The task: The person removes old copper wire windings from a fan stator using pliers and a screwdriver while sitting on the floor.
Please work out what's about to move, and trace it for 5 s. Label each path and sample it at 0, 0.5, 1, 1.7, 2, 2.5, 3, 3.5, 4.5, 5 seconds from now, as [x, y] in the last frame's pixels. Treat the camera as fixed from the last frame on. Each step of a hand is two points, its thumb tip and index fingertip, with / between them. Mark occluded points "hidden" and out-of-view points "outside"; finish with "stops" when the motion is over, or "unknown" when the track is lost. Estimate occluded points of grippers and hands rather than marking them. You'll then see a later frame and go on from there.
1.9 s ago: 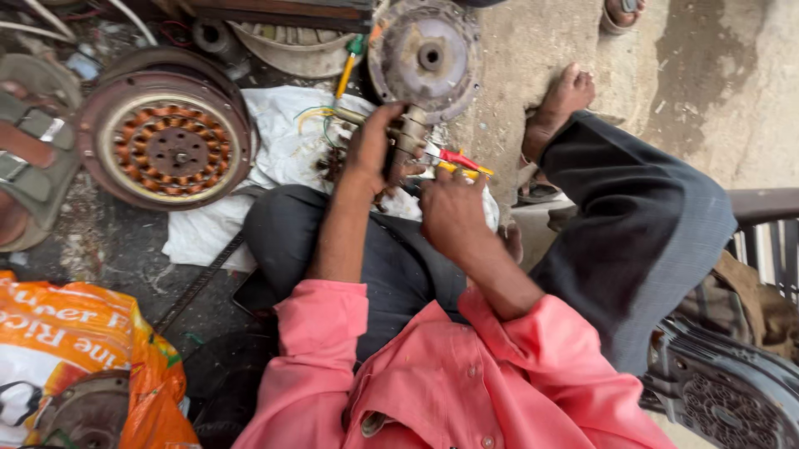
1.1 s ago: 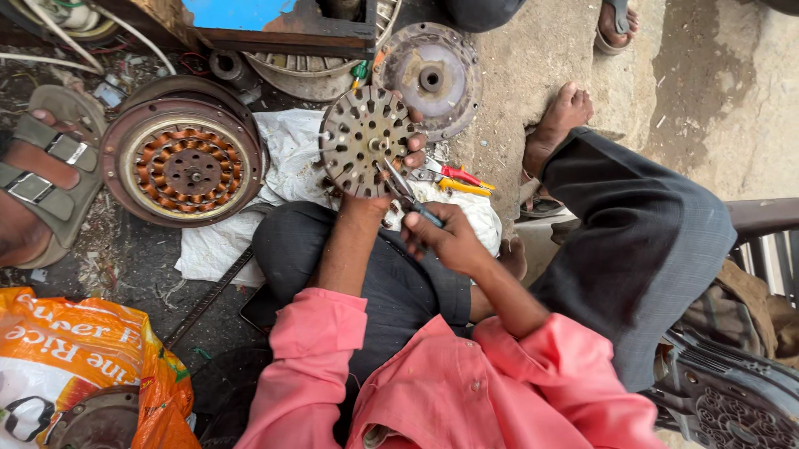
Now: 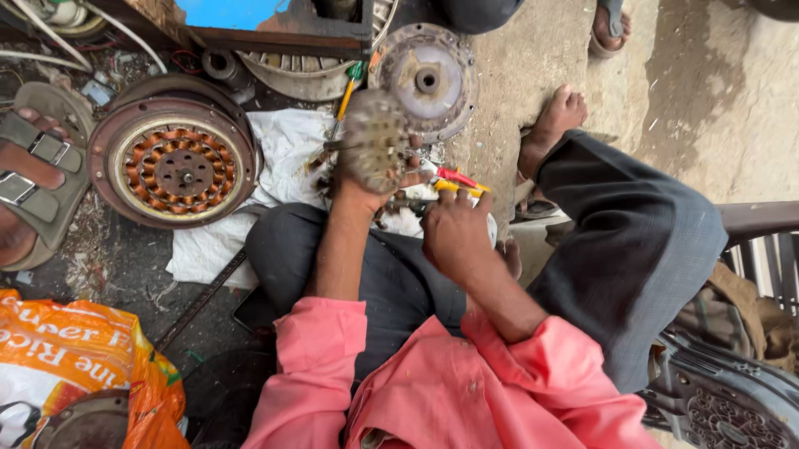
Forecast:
round slotted metal fan stator with shaft: [375, 140] [357, 140] [353, 141] [372, 177] [387, 159] [333, 141] [324, 136] [359, 134] [396, 136] [309, 117]
blue-handled needle-nose pliers: [418, 206] [426, 210] [427, 204] [417, 245] [420, 213] [408, 203] [431, 208] hidden hidden hidden
left hand: [356, 115]/[400, 118] [329, 112]/[385, 110] [344, 119]/[388, 102] [374, 142]/[431, 145] [394, 127]/[431, 114] [319, 112]/[330, 94] [314, 110]/[356, 94] [338, 114]/[374, 103] [364, 113]/[390, 117] [295, 118]/[335, 105]
right hand: [435, 226]/[440, 222] [440, 232]/[452, 228] [433, 227]/[435, 233] [434, 245]/[431, 267] [429, 228]/[417, 235] [425, 226]/[428, 222] [440, 229]/[451, 224] [408, 200]/[421, 167] [450, 157]/[436, 171] [394, 190]/[397, 194]

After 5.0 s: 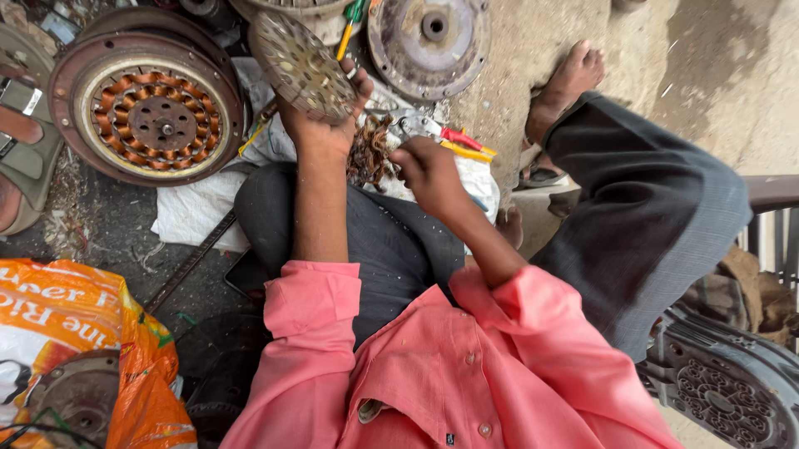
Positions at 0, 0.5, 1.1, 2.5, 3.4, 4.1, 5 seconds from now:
round slotted metal fan stator with shaft: [302, 67] [325, 73] [358, 79] [371, 84] [315, 74] [482, 171] [493, 130]
left hand: [286, 68]/[331, 55] [312, 67]/[357, 60] [338, 66]/[386, 64] [346, 64]/[401, 65] [297, 60]/[345, 56] [482, 125]/[480, 158] [445, 120]/[502, 110]
right hand: [396, 155]/[398, 160] [374, 161]/[388, 133] [394, 126]/[391, 112] [418, 147]/[400, 149] [376, 173]/[371, 147] [506, 180]/[514, 154] [550, 124]/[539, 112]

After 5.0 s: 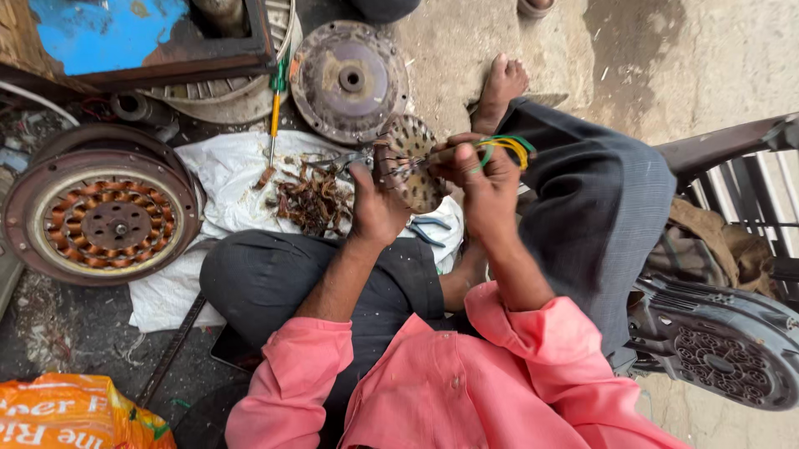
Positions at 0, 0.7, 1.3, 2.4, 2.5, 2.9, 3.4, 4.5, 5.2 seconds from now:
round slotted metal fan stator with shaft: [409, 163] [302, 140] [323, 149] [392, 174] [396, 184] [403, 172] [385, 160] [382, 161] [372, 160]
blue-handled needle-nose pliers: [424, 227] [406, 217] [412, 220] [405, 223] [405, 234] [421, 208] [410, 200] [418, 181] [415, 200]
left hand: [360, 166]/[414, 143] [243, 148]/[290, 108] [278, 142]/[312, 108] [340, 155]/[385, 131] [342, 163]/[388, 138] [379, 163]/[415, 149] [357, 144]/[388, 136] [378, 146]/[355, 124] [357, 149]/[380, 126]
right hand: [456, 146]/[448, 137] [420, 236]/[420, 221] [424, 242]/[424, 232] [424, 205]/[424, 252] [423, 214]/[428, 260] [439, 199]/[443, 236] [416, 215]/[414, 230] [433, 216]/[436, 195] [418, 221]/[430, 246]

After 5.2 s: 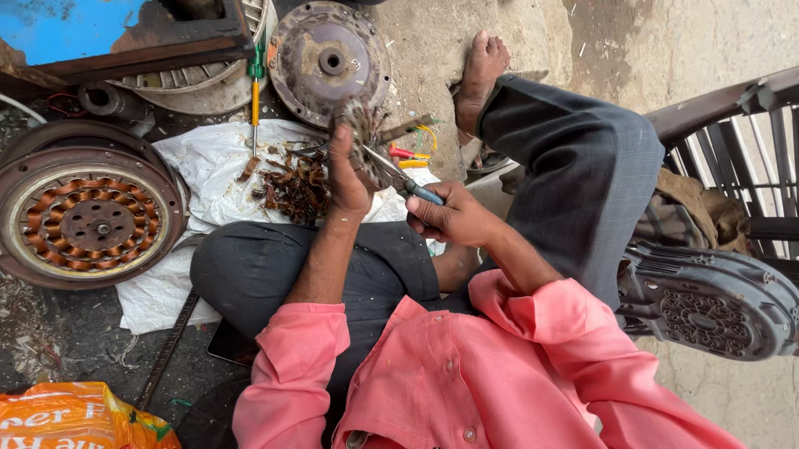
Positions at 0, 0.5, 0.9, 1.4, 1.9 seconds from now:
round slotted metal fan stator with shaft: [360, 146] [374, 156] [361, 142] [343, 142] [348, 141]
blue-handled needle-nose pliers: [406, 183] [413, 189] [417, 200] [435, 222] [377, 219]
left hand: [344, 135]/[366, 111] [360, 140]/[360, 97] [344, 134]/[346, 96] [300, 127]/[339, 109] [326, 133]/[324, 103]
right hand: [411, 205]/[424, 230] [421, 205]/[426, 227] [415, 232]/[432, 245] [426, 230]/[431, 222] [359, 172]/[368, 148]

